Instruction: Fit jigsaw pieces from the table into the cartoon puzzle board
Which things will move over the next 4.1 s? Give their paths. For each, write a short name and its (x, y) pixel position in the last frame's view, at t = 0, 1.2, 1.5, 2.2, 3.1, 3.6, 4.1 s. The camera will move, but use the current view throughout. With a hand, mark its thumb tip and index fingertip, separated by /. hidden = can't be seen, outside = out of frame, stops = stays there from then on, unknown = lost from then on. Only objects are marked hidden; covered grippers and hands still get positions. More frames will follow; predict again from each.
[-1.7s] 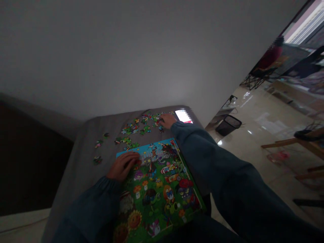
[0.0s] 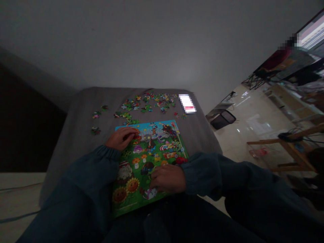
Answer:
green and pink jigsaw piece: (95, 130) (95, 130) (95, 130) (95, 130) (95, 130) (92, 127) (90, 123)
left hand: (134, 135)/(138, 133) (134, 135)/(138, 133) (134, 135)/(139, 133) (135, 135)/(139, 133) (134, 135)/(139, 134) (111, 127)/(114, 123) (96, 123)/(92, 118)
right hand: (157, 192)/(151, 189) (160, 202)/(149, 196) (164, 200)/(151, 196) (161, 215)/(150, 208) (157, 222)/(147, 217) (176, 184)/(165, 179) (177, 118)/(172, 118)

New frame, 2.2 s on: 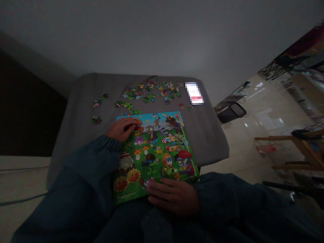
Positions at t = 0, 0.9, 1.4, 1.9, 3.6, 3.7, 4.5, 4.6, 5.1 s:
green and white jigsaw piece: (97, 103) (97, 103) (97, 103) (97, 103) hidden (143, 97) (133, 93) (139, 92) (170, 125)
green and pink jigsaw piece: (96, 120) (96, 120) (93, 116) (90, 112) hidden hidden hidden hidden (170, 124)
left hand: (136, 125)/(140, 124) (135, 126)/(140, 124) (111, 116)/(115, 112) (97, 112)/(93, 107) unknown
right hand: (160, 205)/(150, 198) (156, 212)/(146, 206) (177, 179)/(165, 173) (182, 109)/(176, 109) (187, 107)/(181, 106) (186, 107)/(180, 106) (183, 108)/(179, 107) (183, 107)/(178, 106) (174, 124)/(169, 121)

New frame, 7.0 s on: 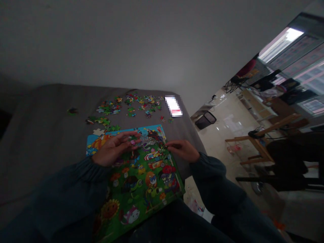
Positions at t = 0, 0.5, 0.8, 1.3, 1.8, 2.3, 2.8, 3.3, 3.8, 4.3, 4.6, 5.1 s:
green and white jigsaw piece: (133, 142) (132, 142) (134, 142) (127, 139) (133, 142) (137, 142) (136, 138) (135, 139) (135, 141) (137, 146) (141, 145) (163, 145)
green and pink jigsaw piece: (165, 146) (161, 145) (159, 147) (155, 140) hidden hidden hidden hidden hidden hidden hidden hidden
left hand: (136, 143)/(138, 135) (135, 143)/(137, 134) (137, 143)/(137, 135) (130, 139)/(130, 131) (140, 150)/(142, 139) (138, 144)/(137, 138) (136, 140)/(131, 138) (136, 140)/(132, 138) (138, 143)/(133, 138) (142, 153)/(138, 139) (143, 152)/(139, 134) (148, 150)/(145, 143)
right hand: (168, 149)/(164, 147) (166, 145)/(161, 145) (163, 147)/(159, 147) (158, 143)/(153, 140) (142, 141)/(138, 137) (143, 147)/(140, 138) (142, 142)/(146, 140) (140, 144)/(143, 142) (138, 147)/(144, 143) (139, 149)/(138, 142) (142, 147)/(144, 148) (167, 149)/(164, 147)

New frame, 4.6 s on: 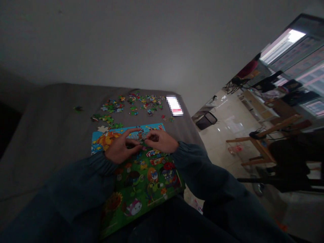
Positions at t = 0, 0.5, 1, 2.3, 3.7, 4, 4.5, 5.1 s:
green and white jigsaw piece: (143, 142) (164, 142) (164, 147) stops
left hand: (145, 148)/(141, 131) (149, 146)/(147, 140) (161, 140)/(158, 139) (151, 154)/(155, 147) (145, 149)/(150, 141) (128, 136)/(130, 127) (97, 122)/(95, 117) (86, 124)/(87, 119)
right hand: (144, 143)/(146, 144) (168, 146)/(165, 144) (170, 154)/(165, 150) stops

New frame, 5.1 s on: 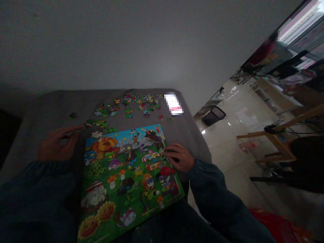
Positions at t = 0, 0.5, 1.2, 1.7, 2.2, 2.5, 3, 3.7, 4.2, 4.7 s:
red jigsaw piece: (161, 117) (161, 117) (161, 140) (161, 159) (159, 161) (158, 163) (157, 164) (158, 166) stops
left hand: (78, 132)/(80, 127) (77, 133)/(81, 127) (79, 133)/(84, 128) (81, 133)/(86, 128) stops
right hand: (169, 157)/(162, 154) (167, 126)/(164, 119) (163, 140)/(159, 138) (163, 162)/(158, 157) (160, 164)/(155, 157) (162, 171)/(156, 161) (162, 169)/(155, 163) (161, 173)/(152, 161) (161, 176)/(154, 160) (163, 176)/(154, 161)

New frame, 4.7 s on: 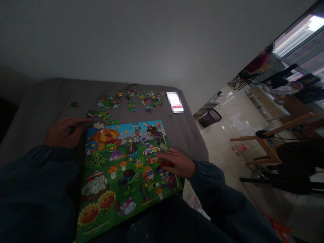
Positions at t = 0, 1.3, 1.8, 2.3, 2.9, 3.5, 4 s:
green jigsaw piece: (171, 116) (171, 116) (172, 116) (166, 163) (141, 196) (142, 194) (144, 195)
right hand: (163, 169)/(155, 155) (168, 156)/(164, 142) (170, 119)/(172, 115) (170, 163)/(168, 161) (145, 200)/(142, 197) (143, 202)/(142, 191) (150, 206)/(147, 188)

